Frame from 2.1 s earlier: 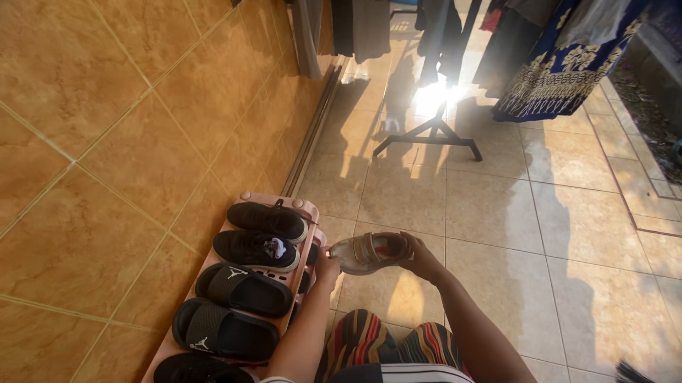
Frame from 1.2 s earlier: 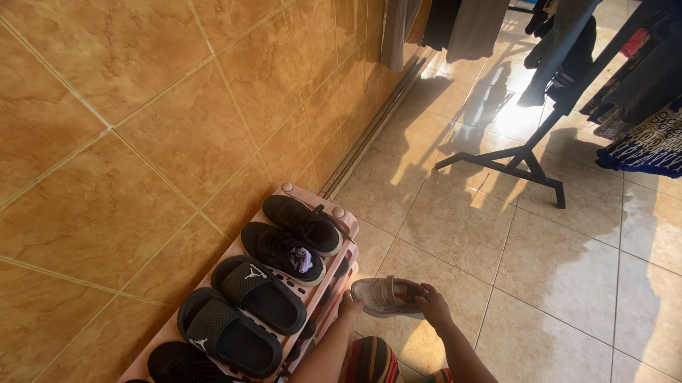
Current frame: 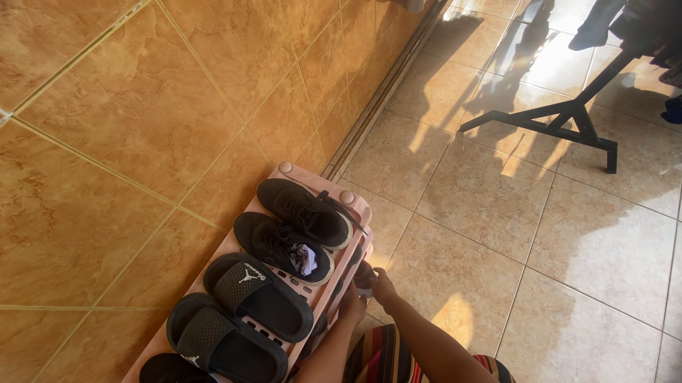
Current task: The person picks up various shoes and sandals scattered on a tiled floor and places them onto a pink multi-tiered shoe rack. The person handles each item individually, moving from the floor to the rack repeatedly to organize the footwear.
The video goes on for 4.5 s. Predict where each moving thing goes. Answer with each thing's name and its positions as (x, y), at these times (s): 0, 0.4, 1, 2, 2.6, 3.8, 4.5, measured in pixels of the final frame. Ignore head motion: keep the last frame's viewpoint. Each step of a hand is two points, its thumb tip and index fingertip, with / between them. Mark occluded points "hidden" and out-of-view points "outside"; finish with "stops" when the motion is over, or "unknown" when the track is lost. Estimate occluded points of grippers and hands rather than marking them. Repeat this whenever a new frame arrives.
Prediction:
beige velcro-strap sneaker: (363, 279) (361, 267) hidden (288, 341) (288, 341) (288, 341) hidden
left hand: (367, 292)/(348, 265) (365, 305)/(361, 278) (365, 302)/(361, 277) (364, 325)/(362, 296) (407, 343)/(405, 313) (455, 275)/(450, 244) (429, 228)/(431, 197)
right hand: (367, 275)/(373, 264) (375, 279)/(364, 258) (377, 289)/(366, 267) (400, 308)/(398, 280) (451, 338)/(450, 305) (501, 281)/(497, 247) (475, 240)/(482, 207)

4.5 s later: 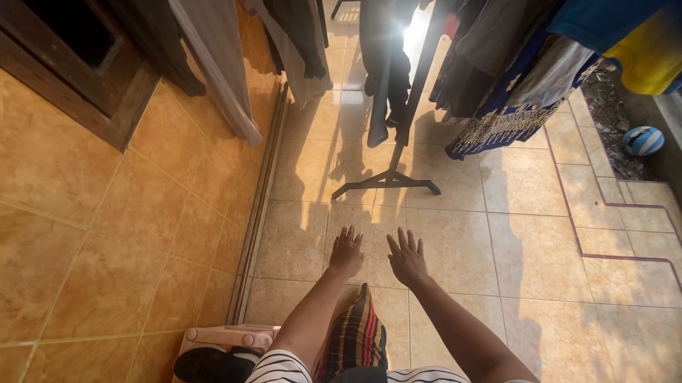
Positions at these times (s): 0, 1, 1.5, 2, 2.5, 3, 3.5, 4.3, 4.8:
left hand: (362, 254)/(359, 232) (388, 273)/(381, 242) (364, 281)/(351, 250) (346, 294)/(329, 262) (340, 299)/(321, 271) (324, 321)/(301, 292) outside/(261, 369) outside outside
right hand: (390, 256)/(390, 234) (420, 263)/(422, 234) (399, 267)/(400, 237) (377, 275)/(375, 244) (362, 271)/(354, 241) (343, 299)/(330, 270) (305, 363)/(285, 334) outside outside

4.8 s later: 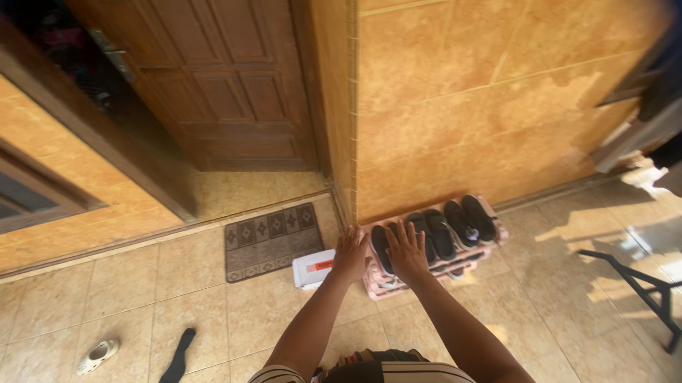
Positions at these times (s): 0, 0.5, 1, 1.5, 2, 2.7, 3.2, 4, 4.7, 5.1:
left hand: (371, 260)/(368, 234) (318, 266)/(313, 240) (261, 289)/(251, 264) (230, 301)/(217, 277) (166, 311)/(150, 288) (94, 325)/(72, 308) (55, 315)/(31, 301) outside (53, 308)/(38, 295) (62, 318)/(47, 305)
right hand: (387, 251)/(388, 228) (336, 258)/(334, 235) (277, 276)/(272, 254) (245, 281)/(239, 261) (182, 288)/(173, 269) (101, 298)/(88, 281) (63, 290)/(49, 276) outside (51, 296)/(40, 285) (65, 304)/(55, 294)

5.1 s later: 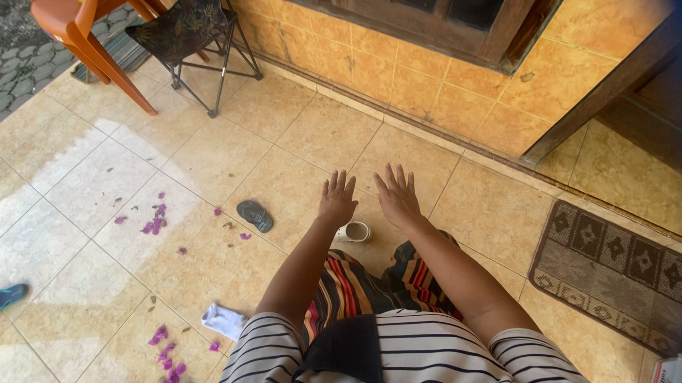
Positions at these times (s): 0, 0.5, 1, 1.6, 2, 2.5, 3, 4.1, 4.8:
left hand: (356, 201)/(352, 174) (346, 194)/(346, 170) (342, 198)/(342, 176) (343, 209)/(344, 190) (346, 210)/(348, 193) (348, 218)/(352, 202) (348, 237)/(352, 223) (346, 247)/(342, 231) (346, 228)/(340, 226)
right hand: (379, 193)/(375, 171) (366, 185)/(365, 166) (362, 188)/(360, 170) (363, 193)/(361, 177) (371, 200)/(361, 185) (368, 212)/(361, 197) (364, 228)/(360, 216) (369, 243)/(365, 231) (375, 233)/(375, 230)

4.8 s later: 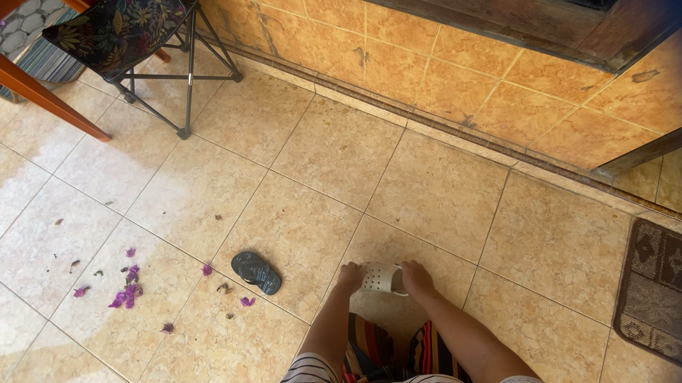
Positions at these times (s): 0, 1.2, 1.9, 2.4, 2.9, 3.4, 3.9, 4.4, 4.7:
cream perforated clog: (382, 279) (368, 209) (364, 196) (361, 183) (348, 141) (366, 130) (402, 152) (576, 305) hidden
left hand: (366, 269)/(357, 264) (341, 200)/(338, 196) (339, 188)/(334, 182) (335, 178)/(329, 176) (328, 149)/(320, 142) (339, 141)/(331, 135) (350, 167)/(345, 155) (398, 225)/(390, 197) (439, 295)/(422, 243)
right hand: (404, 273)/(403, 268) (386, 222)/(399, 188) (384, 209)/(401, 175) (383, 200)/(403, 170) (383, 169)/(395, 142) (406, 151)/(425, 130) (432, 172)/(458, 142) (537, 281)/(593, 227) outside

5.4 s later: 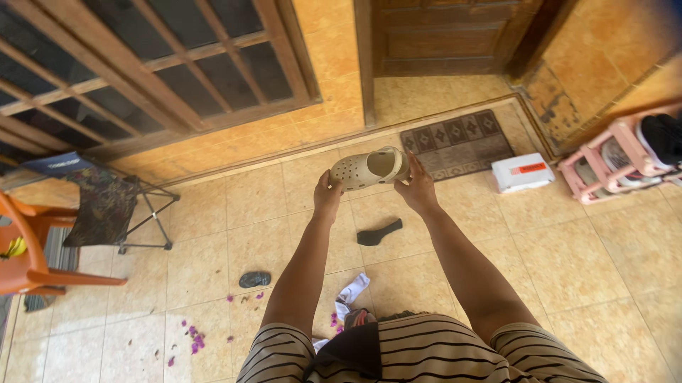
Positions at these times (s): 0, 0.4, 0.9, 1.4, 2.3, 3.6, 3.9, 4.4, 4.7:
cream perforated clog: (369, 169) (445, 168) (548, 167) (664, 178) outside outside outside outside outside
left hand: (340, 180)/(331, 170) (409, 175)/(400, 162) (504, 165)/(503, 151) (612, 162)/(615, 151) outside outside outside outside outside/(681, 173)
right hand: (395, 180)/(410, 150) (477, 186)/(501, 156) (577, 199)/(620, 175) outside outside outside outside outside outside

